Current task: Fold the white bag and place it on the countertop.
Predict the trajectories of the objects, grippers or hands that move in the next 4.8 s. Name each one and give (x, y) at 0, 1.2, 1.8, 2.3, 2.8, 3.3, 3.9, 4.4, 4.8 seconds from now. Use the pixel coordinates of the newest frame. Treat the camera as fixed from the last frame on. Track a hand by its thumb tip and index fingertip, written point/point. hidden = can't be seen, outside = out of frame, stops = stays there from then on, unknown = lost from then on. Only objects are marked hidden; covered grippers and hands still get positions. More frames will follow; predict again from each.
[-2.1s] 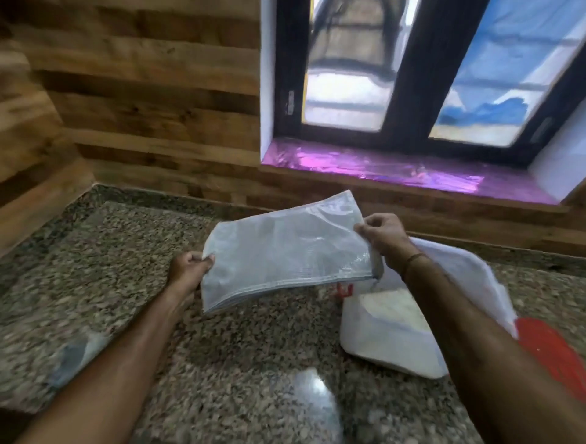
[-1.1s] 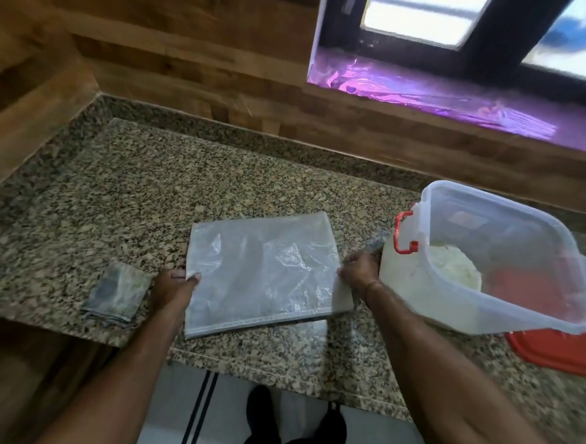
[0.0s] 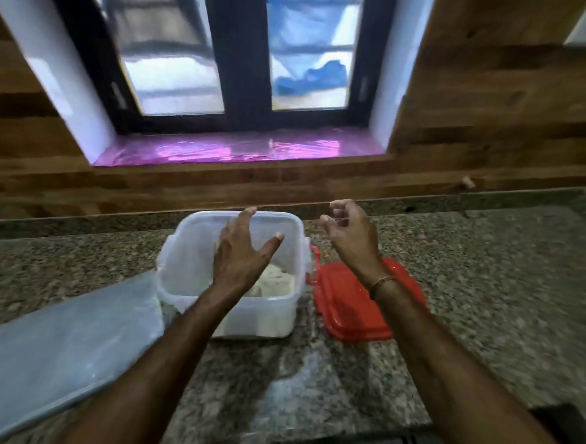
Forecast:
translucent plastic box: (238, 279) (238, 279) (238, 279) (238, 279) (238, 279) (238, 279) (238, 279) (245, 313) (276, 252)
red plastic lid: (364, 300) (353, 294) (389, 220) (251, 225) (237, 249) (237, 259) (233, 266) (246, 253) (277, 202)
left hand: (280, 233)/(253, 208) (329, 245)/(305, 218) (334, 199)/(302, 189) (197, 209)/(176, 204) (187, 235)/(166, 230) (183, 243)/(155, 246) (174, 254)/(164, 251) (195, 239)/(187, 250) (238, 189)/(227, 202)
right hand: (322, 218)/(330, 210) (381, 289)/(390, 291) (435, 218)/(431, 215) (294, 210)/(305, 209) (278, 230)/(294, 236) (282, 241)/(311, 239) (294, 248)/(310, 245) (292, 240)/(304, 250) (314, 192)/(320, 205)

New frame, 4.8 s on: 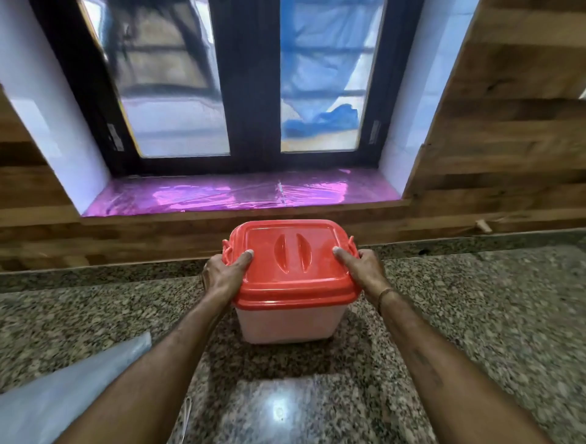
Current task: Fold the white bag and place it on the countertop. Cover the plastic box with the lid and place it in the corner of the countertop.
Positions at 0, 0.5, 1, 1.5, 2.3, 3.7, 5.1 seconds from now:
white plastic bag: (60, 398) (60, 398) (60, 398) (94, 422) (142, 415) (153, 352) (138, 429)
translucent plastic box: (291, 316) (300, 295) (293, 286) stops
red plastic lid: (292, 259) (299, 242) stops
left hand: (250, 247)/(236, 259) (262, 232)/(248, 244) (240, 261)/(216, 260) outside outside outside/(0, 409) outside
right hand: (334, 248)/(339, 260) (337, 230)/(344, 241) (331, 242)/(357, 232) (136, 441)/(164, 427) outside (168, 336)/(163, 353) outside

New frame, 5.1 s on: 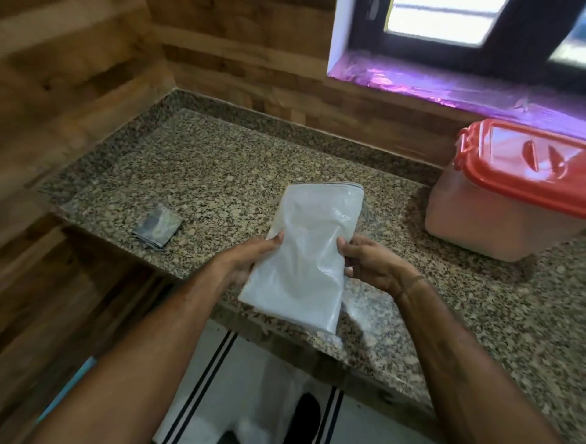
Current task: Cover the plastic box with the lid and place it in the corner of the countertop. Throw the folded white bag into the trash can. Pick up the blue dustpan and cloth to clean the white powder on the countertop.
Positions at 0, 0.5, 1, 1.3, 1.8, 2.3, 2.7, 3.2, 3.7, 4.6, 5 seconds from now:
white plastic bag: (307, 255) (169, 303) outside outside outside outside outside (81, 402) hidden hidden hidden
blue dustpan: (69, 386) (69, 386) (69, 386) (69, 386) (69, 386) (69, 386) (88, 374) (120, 362) (76, 368) (164, 353) (162, 321)
left hand: (287, 238)/(287, 253) (137, 294)/(145, 298) outside outside outside outside outside (75, 413)/(71, 419) (49, 391)/(34, 388) (136, 307)/(130, 279) (162, 248)/(154, 230)
right hand: (334, 240)/(325, 242) (208, 280)/(212, 291) outside outside (30, 408)/(42, 406) (93, 433)/(114, 419) (118, 400)/(119, 402) (147, 374)/(153, 375) (109, 385)/(117, 390) (180, 385)/(179, 391) (186, 357)/(186, 368)

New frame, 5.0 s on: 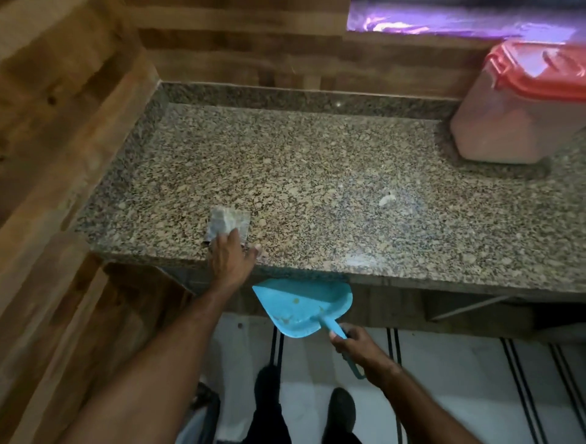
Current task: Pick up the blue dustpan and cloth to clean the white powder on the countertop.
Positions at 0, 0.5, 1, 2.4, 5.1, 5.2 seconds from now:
blue dustpan: (304, 307) (304, 313) (362, 318) (424, 315) (461, 328) (461, 329)
small gray cloth: (229, 223) (242, 219) (341, 233) (373, 177) hidden (453, 175)
left hand: (258, 244)/(236, 230) (244, 224)/(241, 209) (343, 243)/(342, 231) (380, 178)/(371, 182) unknown
right hand: (331, 333)/(332, 343) (319, 347)/(320, 355) (368, 362)/(371, 372) (436, 340)/(437, 341) (459, 347)/(458, 345) (459, 348)/(457, 346)

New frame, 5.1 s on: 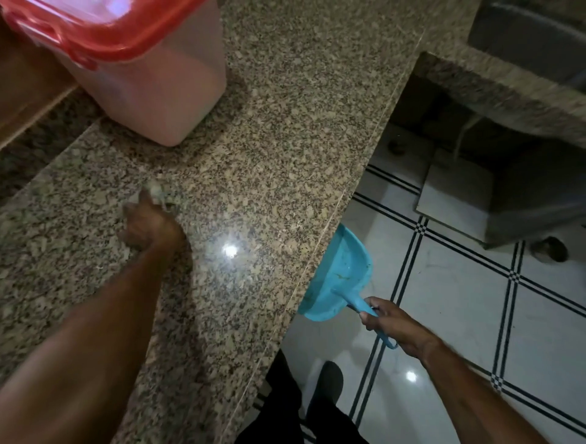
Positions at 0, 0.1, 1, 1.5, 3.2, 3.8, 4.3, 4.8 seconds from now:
blue dustpan: (339, 276) (340, 277) (341, 271) (357, 259) (370, 221) (358, 229) (366, 229) (374, 232)
small gray cloth: hidden (187, 186) (267, 229) (302, 231) (331, 157) (343, 182) (336, 187) (356, 200)
right hand: (360, 314)/(358, 312) (361, 316)/(359, 314) (379, 298)/(380, 298) (400, 282)/(398, 283) (402, 251)/(400, 254) (384, 255)/(381, 254) (391, 260)/(388, 260) (397, 259)/(394, 259)

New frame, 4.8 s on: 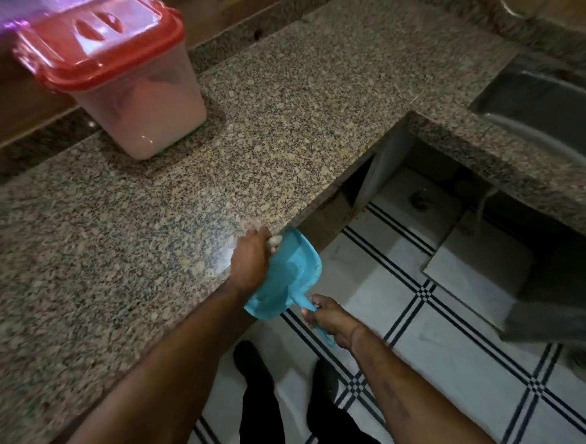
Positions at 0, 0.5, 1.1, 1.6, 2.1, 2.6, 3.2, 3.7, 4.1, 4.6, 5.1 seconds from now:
blue dustpan: (288, 276) (287, 277) (294, 274) (288, 274) (289, 275) (281, 275) (272, 310) outside outside outside outside
small gray cloth: (270, 240) (263, 226) (272, 244) (251, 229) (271, 237) (266, 227) (236, 298) outside outside outside outside
left hand: (268, 244)/(270, 240) (264, 224)/(266, 218) (273, 262)/(272, 247) (254, 230)/(249, 231) (270, 236)/(271, 238) (265, 222)/(270, 220) (238, 301)/(236, 298) outside outside outside outside
right hand: (302, 311)/(302, 310) (313, 313)/(317, 311) (311, 314)/(312, 312) (308, 314)/(307, 310) (305, 316)/(304, 312) (304, 316)/(303, 311) (300, 353)/(300, 350) outside outside outside outside

